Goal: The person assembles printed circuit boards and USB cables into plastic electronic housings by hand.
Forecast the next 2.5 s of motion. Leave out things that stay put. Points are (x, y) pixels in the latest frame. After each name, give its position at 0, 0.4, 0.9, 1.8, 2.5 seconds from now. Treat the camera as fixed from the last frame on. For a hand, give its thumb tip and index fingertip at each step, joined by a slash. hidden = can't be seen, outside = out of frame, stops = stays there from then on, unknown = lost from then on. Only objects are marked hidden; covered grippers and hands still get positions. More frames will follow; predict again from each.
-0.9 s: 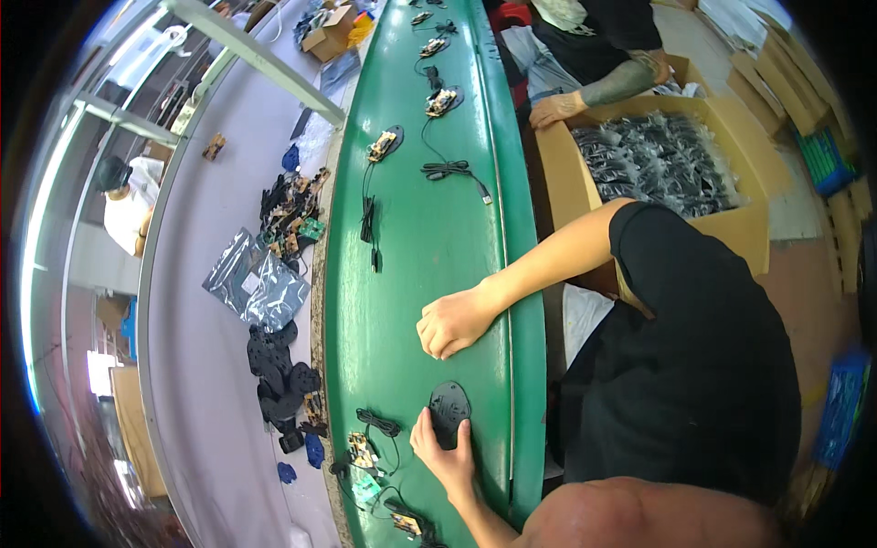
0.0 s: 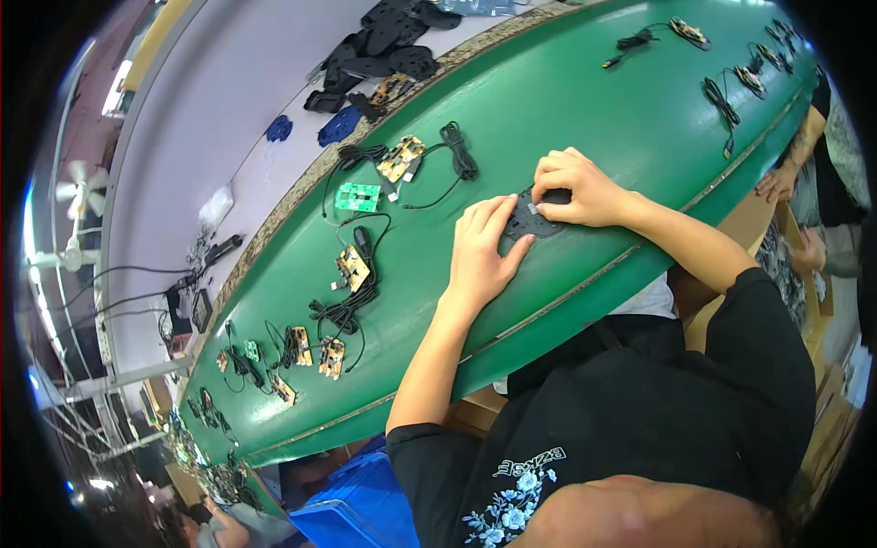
circuit board with black USB cable: (400, 159) (400, 159) (391, 145) (596, 291) (589, 267)
left hand: (528, 238)/(513, 197) (448, 203)/(445, 193) (416, 254)/(403, 263) (520, 287)/(520, 279) (491, 243)/(489, 240)
right hand: (541, 208)/(540, 200) (488, 175)/(465, 149) (412, 162)/(411, 134) (604, 316)/(587, 283) (596, 276)/(555, 244)

